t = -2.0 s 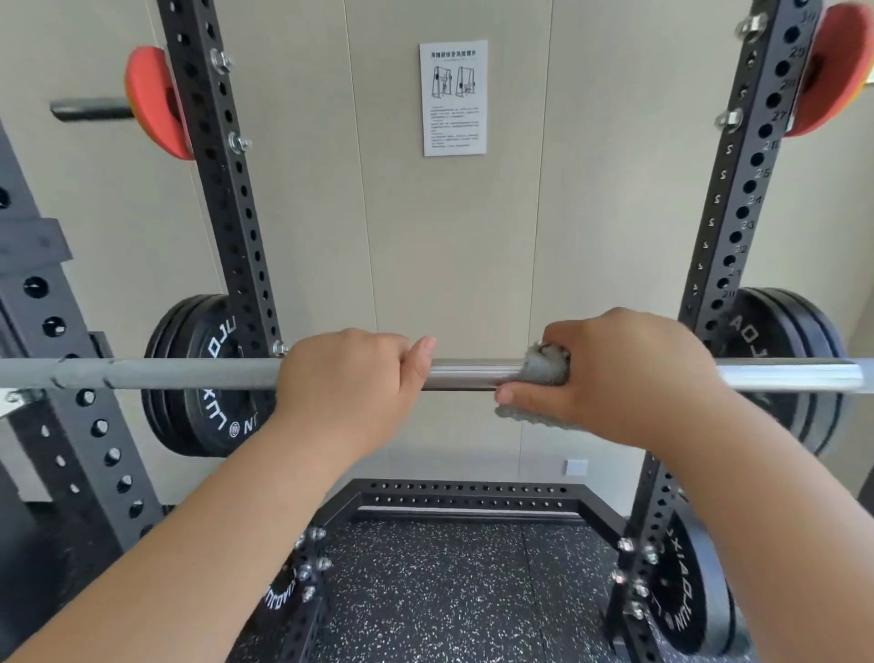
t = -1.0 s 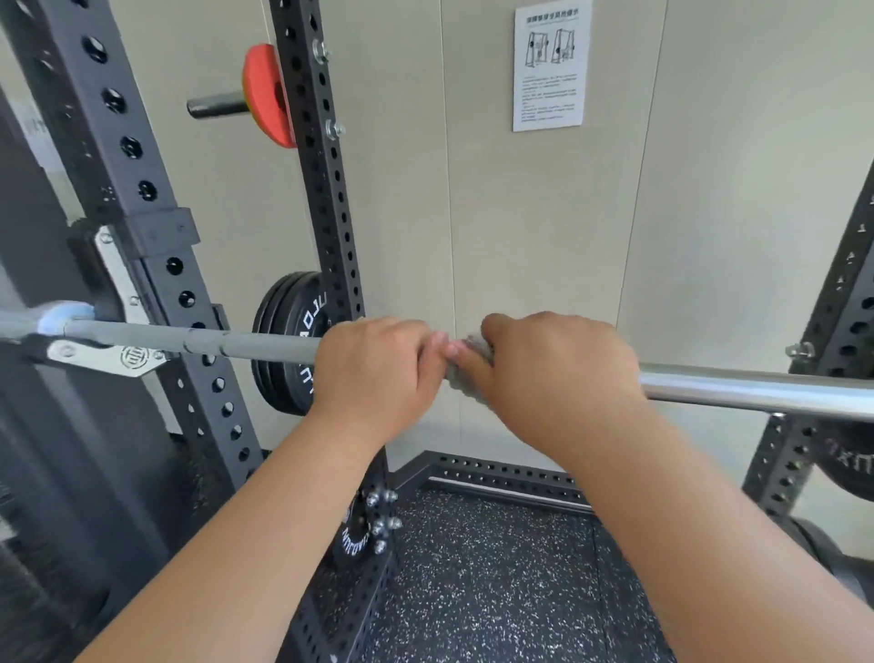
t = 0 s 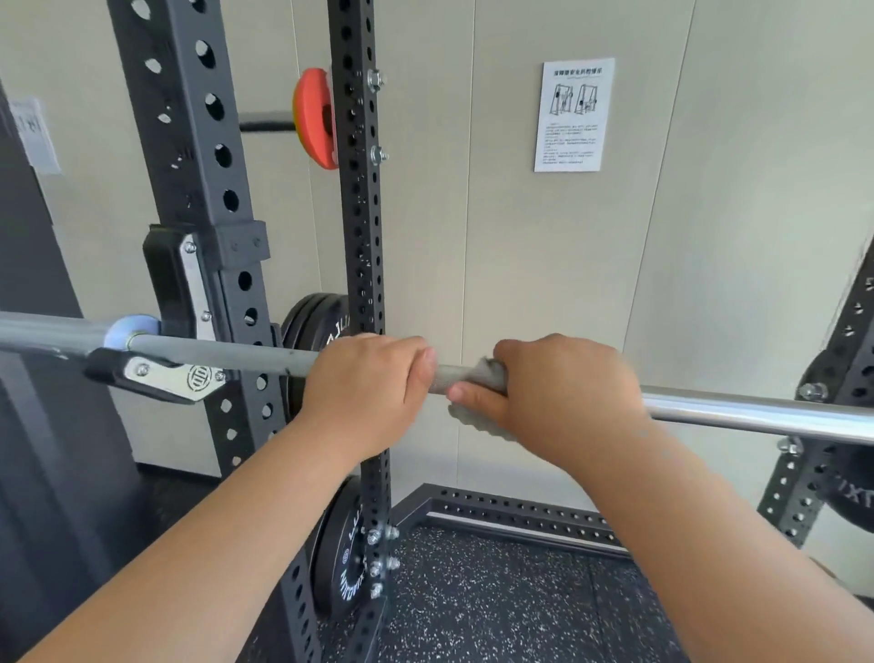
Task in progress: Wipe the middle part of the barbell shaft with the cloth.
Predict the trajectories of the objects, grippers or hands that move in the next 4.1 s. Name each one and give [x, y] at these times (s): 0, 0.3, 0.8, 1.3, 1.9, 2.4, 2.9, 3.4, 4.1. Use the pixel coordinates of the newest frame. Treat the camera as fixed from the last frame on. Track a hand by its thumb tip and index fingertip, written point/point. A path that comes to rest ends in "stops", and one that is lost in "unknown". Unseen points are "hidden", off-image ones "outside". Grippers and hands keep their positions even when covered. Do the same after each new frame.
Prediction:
gray cleaning cloth: [485, 384] [451, 387] [362, 376] [344, 376] [348, 376] [308, 372] [268, 368] [201, 364] [179, 350]
left hand: [424, 345]/[406, 379] [349, 322]/[329, 354] [271, 329]/[254, 363] [264, 328]/[238, 369] [259, 325]/[241, 363] [256, 325]/[244, 364] [220, 354]/[246, 348] [139, 337]/[171, 342] [129, 333]/[175, 338]
right hand: [445, 380]/[515, 378] [409, 397]/[470, 373] [324, 380]/[392, 363] [301, 373]/[376, 361] [305, 388]/[362, 357] [270, 374]/[328, 354] [219, 364]/[287, 347] [178, 334]/[232, 341] [172, 343]/[204, 335]

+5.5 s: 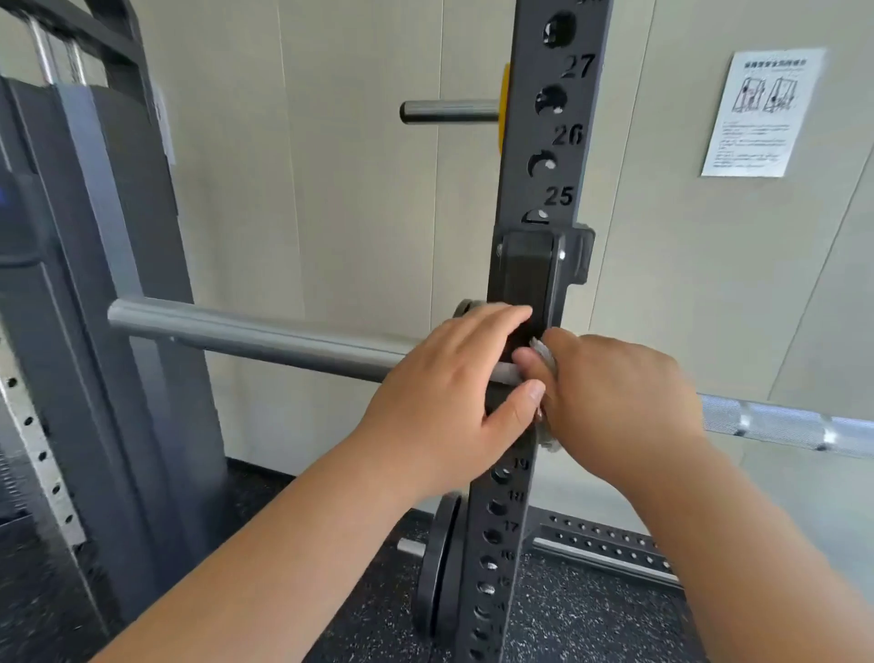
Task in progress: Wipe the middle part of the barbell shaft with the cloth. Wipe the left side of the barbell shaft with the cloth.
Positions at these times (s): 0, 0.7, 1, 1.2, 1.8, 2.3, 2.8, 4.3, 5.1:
gray cleaning cloth: [544, 369] [459, 321] [496, 349] [438, 336] [420, 335] [457, 342] [402, 357] [361, 358] [353, 357]
left hand: [529, 378]/[523, 316] [434, 354]/[430, 357] [437, 347]/[428, 358] [422, 354]/[415, 364] [346, 315]/[331, 347] [365, 301]/[333, 334] [344, 293]/[311, 321] [340, 300]/[311, 338] [312, 297]/[279, 333]
right hand: [520, 351]/[554, 371] [419, 330]/[441, 328] [489, 326]/[525, 375] [388, 354]/[434, 338] [375, 373]/[429, 352] [395, 400]/[405, 333] [375, 373]/[415, 333] [326, 388]/[400, 341] [327, 386]/[389, 335]

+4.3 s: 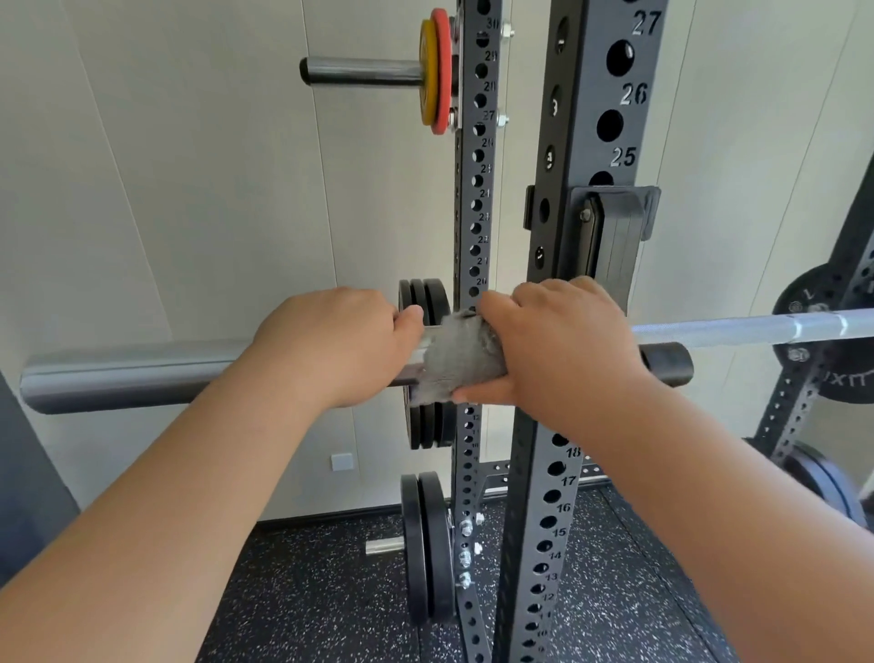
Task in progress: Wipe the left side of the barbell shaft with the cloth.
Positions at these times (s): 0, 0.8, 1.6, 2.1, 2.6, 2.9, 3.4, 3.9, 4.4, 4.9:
gray cleaning cloth: [460, 355] [452, 357] [403, 358] [324, 365] [307, 366] [290, 368] [296, 367] [250, 372] [146, 383] [107, 382]
left hand: [412, 295]/[371, 349] [377, 298]/[330, 352] [255, 307]/[242, 337] [224, 321]/[191, 371] [231, 309]/[206, 361] [214, 319]/[198, 364] [213, 329]/[194, 372] [190, 325]/[215, 361] [14, 411]/[46, 350] [10, 443]/[39, 337]
right hand: [438, 400]/[492, 328] [439, 397]/[482, 323] [379, 397]/[437, 336] [298, 399]/[376, 334] [284, 408]/[357, 340] [272, 407]/[329, 341] [271, 406]/[336, 340] [229, 414]/[283, 341] [112, 420]/[187, 344] [87, 423]/[141, 345]

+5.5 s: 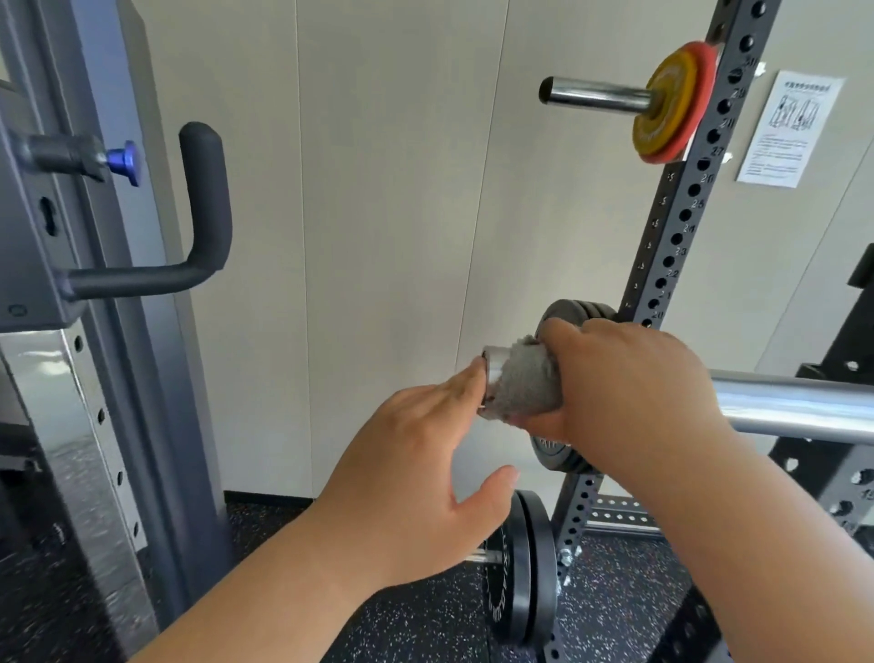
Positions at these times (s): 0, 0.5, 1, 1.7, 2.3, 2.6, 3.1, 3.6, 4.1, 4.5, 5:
gray cleaning cloth: [524, 379] [486, 364] [445, 357] [529, 350] [601, 384] [550, 383] [583, 384] [592, 382] [583, 382] [595, 379] [609, 376]
left hand: [510, 462]/[503, 366] [482, 411]/[475, 400] [416, 379]/[420, 329] [464, 393]/[465, 328] [504, 398]/[498, 343] [499, 415]/[498, 349] [512, 400]/[502, 357] [513, 402]/[502, 359] [501, 400]/[510, 351] [501, 364]/[507, 354] [495, 333]/[493, 387]
right hand: [502, 412]/[545, 358] [455, 386]/[510, 368] [476, 352]/[463, 341] [526, 347]/[528, 362] [593, 359]/[610, 336] [568, 379]/[538, 340] [574, 345]/[580, 356] [594, 343]/[593, 360] [587, 352]/[595, 353] [609, 343]/[603, 355] [623, 351]/[617, 352]

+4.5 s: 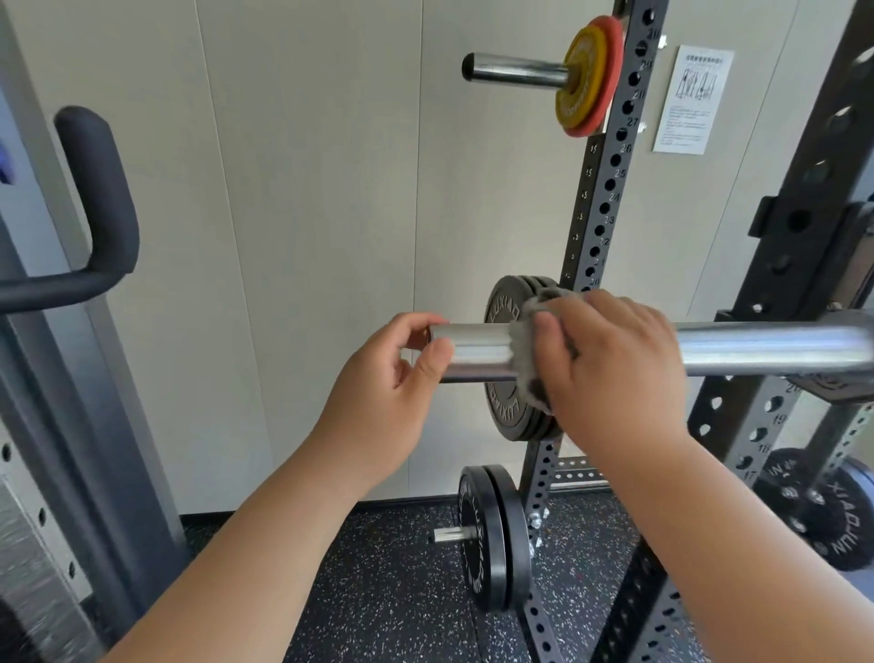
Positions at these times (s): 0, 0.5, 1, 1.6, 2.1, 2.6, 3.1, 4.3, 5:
gray cleaning cloth: [537, 344] [549, 340] [573, 328] [515, 345] [581, 332] [595, 334] [614, 335] [606, 345] [687, 330]
left hand: [445, 340]/[452, 330] [437, 310]/[442, 364] [447, 323]/[451, 351] [451, 360]/[458, 322] [473, 363]/[483, 325] [469, 344]/[481, 319] [469, 329]/[479, 316] [511, 331]/[497, 336] [528, 336]/[508, 334]
right hand: [546, 309]/[543, 321] [559, 314]/[555, 317] [535, 342]/[541, 325] [490, 362]/[506, 323] [577, 327]/[577, 336] [609, 311]/[607, 339] [638, 311]/[630, 336] [605, 346]/[596, 326] [687, 328]/[691, 340]

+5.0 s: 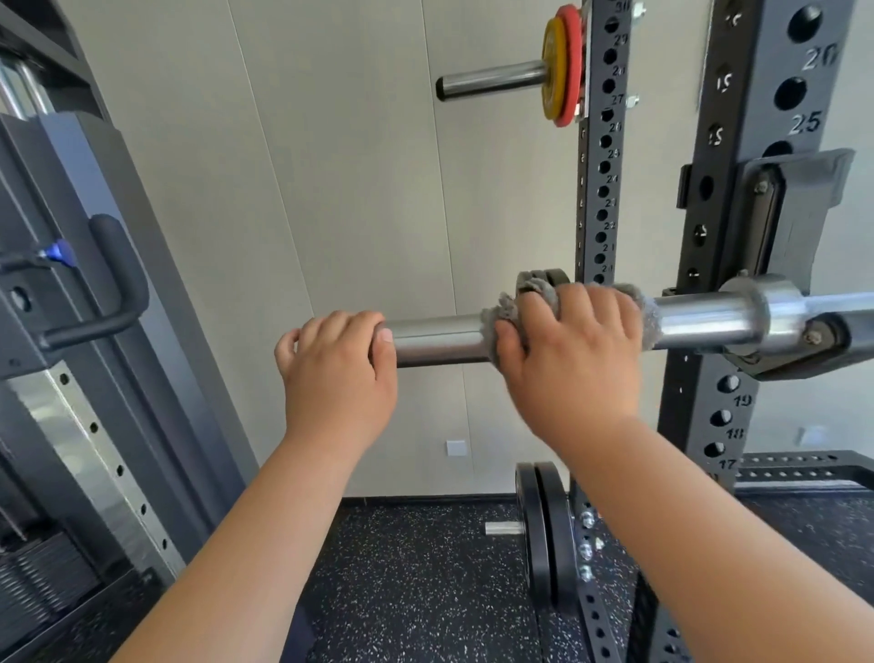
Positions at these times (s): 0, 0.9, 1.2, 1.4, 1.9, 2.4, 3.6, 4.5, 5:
gray cleaning cloth: [526, 314] [500, 312] [444, 320] [514, 309] [527, 310] [451, 317] [519, 308] [571, 311] [584, 314]
left hand: [375, 331]/[379, 331] [367, 323]/[372, 335] [368, 322]/[369, 341] [367, 319]/[369, 343] [364, 321]/[366, 345] [364, 322]/[368, 332] [369, 324]/[373, 330] [467, 294]/[447, 333] [462, 308]/[454, 334]
right hand: [514, 313]/[542, 323] [499, 296]/[521, 321] [430, 314]/[462, 330] [514, 289]/[536, 320] [524, 297]/[547, 321] [448, 310]/[473, 323] [521, 294]/[538, 317] [576, 286]/[592, 312] [589, 297]/[612, 310]

